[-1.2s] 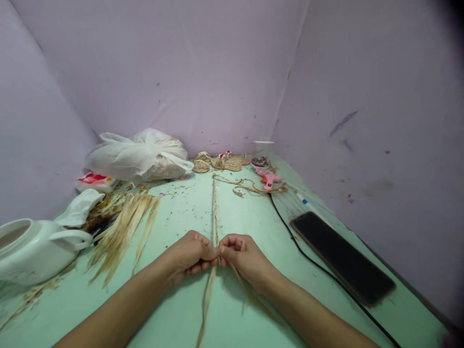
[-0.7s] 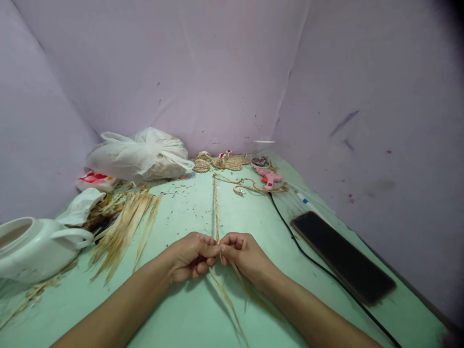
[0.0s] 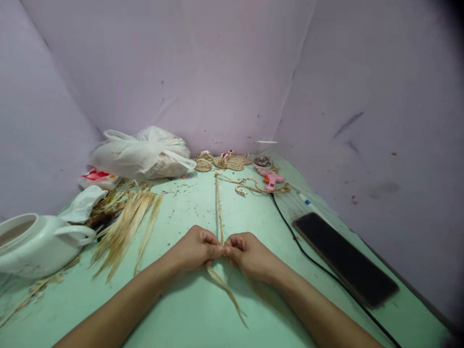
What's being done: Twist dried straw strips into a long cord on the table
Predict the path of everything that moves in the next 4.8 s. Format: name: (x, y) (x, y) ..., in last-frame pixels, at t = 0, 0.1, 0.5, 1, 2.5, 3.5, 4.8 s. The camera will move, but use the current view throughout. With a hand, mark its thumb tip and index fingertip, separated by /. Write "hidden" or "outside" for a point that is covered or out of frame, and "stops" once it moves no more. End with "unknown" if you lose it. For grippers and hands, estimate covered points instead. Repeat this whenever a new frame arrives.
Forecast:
left hand: (226, 251)/(218, 259) (223, 249)/(219, 257) (222, 256)/(215, 260) (223, 257)/(223, 260) (221, 269)/(216, 280) (214, 258)/(210, 263) unknown
right hand: (223, 252)/(229, 261) (225, 251)/(229, 260) (232, 255)/(233, 262) (223, 280)/(222, 281) (221, 253)/(219, 259) (229, 258)/(228, 265) (214, 166)/(219, 172)

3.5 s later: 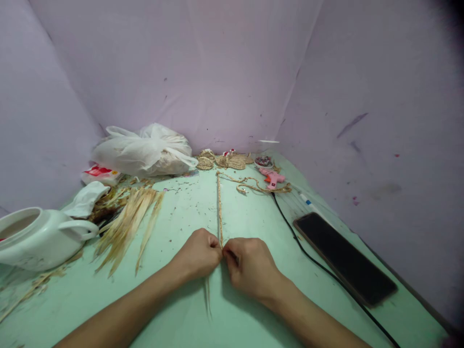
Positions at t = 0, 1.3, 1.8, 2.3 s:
braided straw cord: (220, 218) (225, 211) (228, 215) (216, 202)
right hand: (229, 256)/(228, 263) (216, 164)/(220, 170) (219, 174)/(219, 178) (219, 160)/(221, 160)

